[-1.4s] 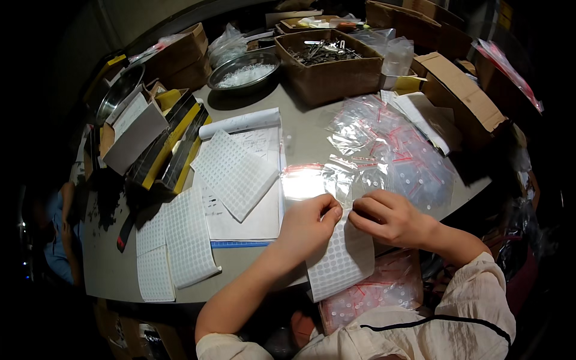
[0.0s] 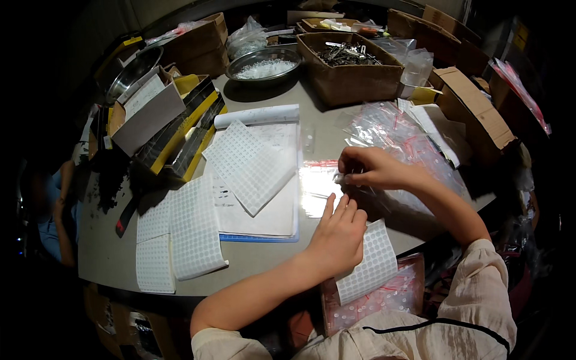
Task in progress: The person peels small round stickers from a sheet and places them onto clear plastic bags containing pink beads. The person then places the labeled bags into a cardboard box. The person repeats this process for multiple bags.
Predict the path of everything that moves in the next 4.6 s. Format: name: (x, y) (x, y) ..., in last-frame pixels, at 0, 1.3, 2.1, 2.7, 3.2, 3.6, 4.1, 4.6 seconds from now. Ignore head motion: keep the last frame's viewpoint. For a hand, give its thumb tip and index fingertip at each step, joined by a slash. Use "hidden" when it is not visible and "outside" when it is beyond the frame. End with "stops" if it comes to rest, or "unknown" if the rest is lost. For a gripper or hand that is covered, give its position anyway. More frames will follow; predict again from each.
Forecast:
white sheet of round stickers: (367, 263) (364, 261) (360, 257) (369, 246) (367, 254) (369, 254) (373, 263) (374, 250)
small clear zip bag: (324, 182) (362, 188) (370, 151) hidden hidden hidden hidden hidden
small clear zip bag: hidden (323, 179) (323, 179) (323, 179) (323, 179) (323, 179) (331, 182) (366, 175)
left hand: (359, 233)/(357, 224) (357, 227)/(355, 216) (348, 220)/(346, 211) (363, 221)/(355, 207) (367, 223)/(363, 215) (372, 229)/(365, 220) (379, 247)/(372, 230) (375, 226)/(369, 215)
right hand: (347, 181)/(347, 170) (364, 191)/(370, 155) (384, 160)/(367, 145) (391, 208)/(386, 199) (377, 221)/(372, 209) (380, 201)/(377, 191) (364, 199)/(358, 191) (388, 220)/(388, 206)

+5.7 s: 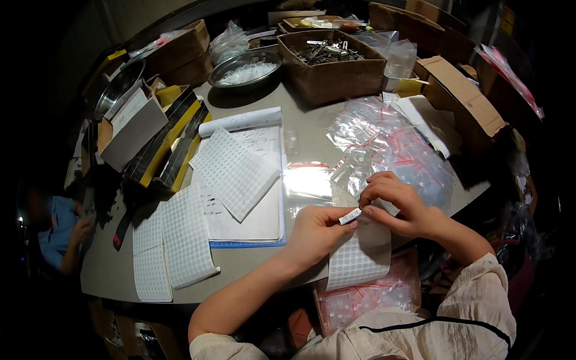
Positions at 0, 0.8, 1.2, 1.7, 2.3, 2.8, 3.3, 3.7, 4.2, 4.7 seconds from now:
white sheet of round stickers: (359, 252) (364, 262) (365, 260) (361, 251) stops
small clear zip bag: (307, 181) (313, 182) (326, 179) (346, 175) (346, 175) hidden hidden hidden hidden hidden
small clear zip bag: hidden hidden hidden (305, 180) (305, 180) (305, 180) (329, 178) (357, 168) (361, 172) (354, 173)
left hand: (355, 227)/(362, 216) (369, 244)/(368, 231) (367, 240)/(364, 230) (355, 226)/(357, 219) (354, 225)/(355, 216) (352, 229)/(351, 218) (350, 233)/(349, 220) (350, 231)/(350, 216) (350, 228)/(347, 219) (349, 224)/(346, 211)
right hand: (369, 213)/(367, 208) (356, 198)/(346, 188) (350, 183)/(346, 172) (376, 192)/(370, 183) (367, 213)/(361, 205) (367, 184)/(364, 178) (349, 185)/(349, 179) (373, 180)/(371, 171) (372, 183)/(377, 163) (367, 220)/(364, 211)

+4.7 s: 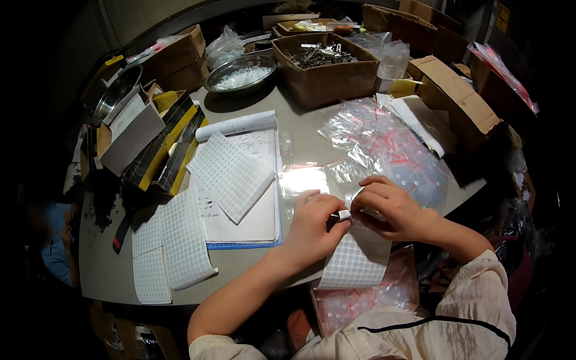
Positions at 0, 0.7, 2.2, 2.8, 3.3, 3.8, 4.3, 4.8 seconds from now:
right hand: (363, 219)/(359, 210) (358, 186)/(356, 176) (378, 220)/(378, 203) (362, 218)/(359, 208) (364, 217)/(358, 205) (360, 211)/(357, 206) (358, 201)/(360, 196) (361, 202)/(360, 197)

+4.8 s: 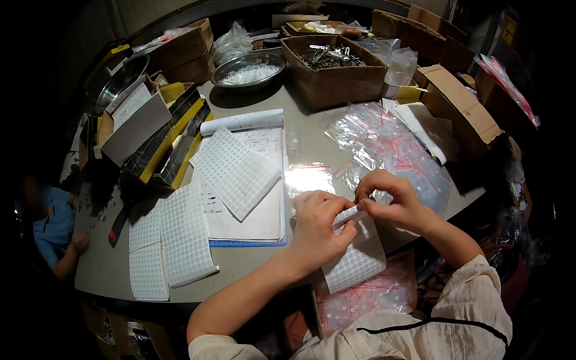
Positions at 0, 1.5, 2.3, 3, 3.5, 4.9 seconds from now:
white sheet of round stickers: (354, 250) (342, 275) (340, 269) (342, 269) (342, 265) (360, 287)
small clear zip bag: hidden (309, 181) (309, 181) (309, 181) (308, 182) (372, 197)
left hand: (350, 223)/(349, 209) (332, 250)/(334, 232) (328, 247)/(332, 228) (327, 247)/(332, 228) (324, 244)/(329, 224) (340, 263)/(348, 244)
right hand: (366, 205)/(365, 199) (351, 240)/(348, 232) (348, 234)/(345, 225) (343, 220)/(341, 211) (337, 195)/(321, 185) (370, 250)/(365, 244)

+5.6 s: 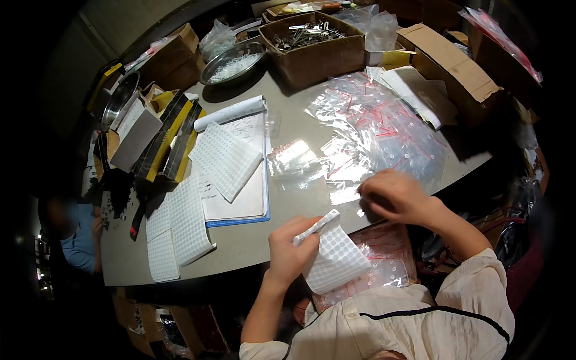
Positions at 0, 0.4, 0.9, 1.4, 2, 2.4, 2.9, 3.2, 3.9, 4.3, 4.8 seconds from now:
white sheet of round stickers: (333, 255) (340, 248) (323, 256) (319, 260) (313, 254) (318, 239) (319, 237) (305, 234) (210, 189) (198, 194) (198, 194)
small clear zip bag: (344, 169) (339, 164) (345, 155) (339, 157) hidden hidden hidden hidden hidden hidden hidden
small clear zip bag: (294, 160) (294, 160) (294, 160) (294, 160) (294, 160) (293, 157) (298, 156) (297, 155) (299, 163) (290, 160) (312, 155)
left hand: (313, 235)/(321, 217) (324, 226)/(332, 208) (301, 238)/(308, 220) (296, 240)/(304, 219) (290, 233)/(295, 216) (300, 206)/(301, 194) (301, 209)/(300, 199) (280, 211)/(280, 194) (173, 194)/(158, 183) (238, 186)/(219, 162) (277, 178)/(252, 144)
right hand: (372, 200)/(367, 193) (341, 178)/(337, 170) (347, 184)/(340, 177) (326, 223)/(316, 212) (309, 196)/(305, 189) (312, 151)/(313, 143) (319, 171)/(316, 168) (311, 172)/(304, 164) (310, 180)/(307, 174) (309, 161)/(301, 158) (301, 144)/(298, 141)

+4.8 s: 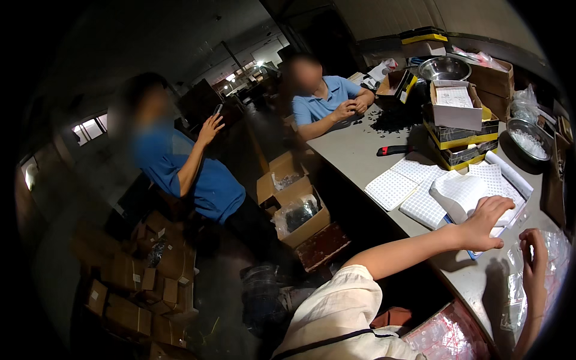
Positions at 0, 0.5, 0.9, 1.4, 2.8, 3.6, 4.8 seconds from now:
small clear zip bag: (520, 256) (521, 240) (524, 243) (521, 241) hidden hidden hidden
pack of red-striped zip bags: hidden hidden hidden hidden hidden (511, 268) (482, 271)
left hand: (499, 243)/(511, 209) (527, 227)/(529, 236) (524, 230)/(527, 233) (520, 235)/(521, 225) (505, 232)/(513, 227) (515, 273)/(527, 245) (474, 277)/(502, 239)
right hand: (525, 243)/(525, 240) (533, 238)/(532, 232) stops

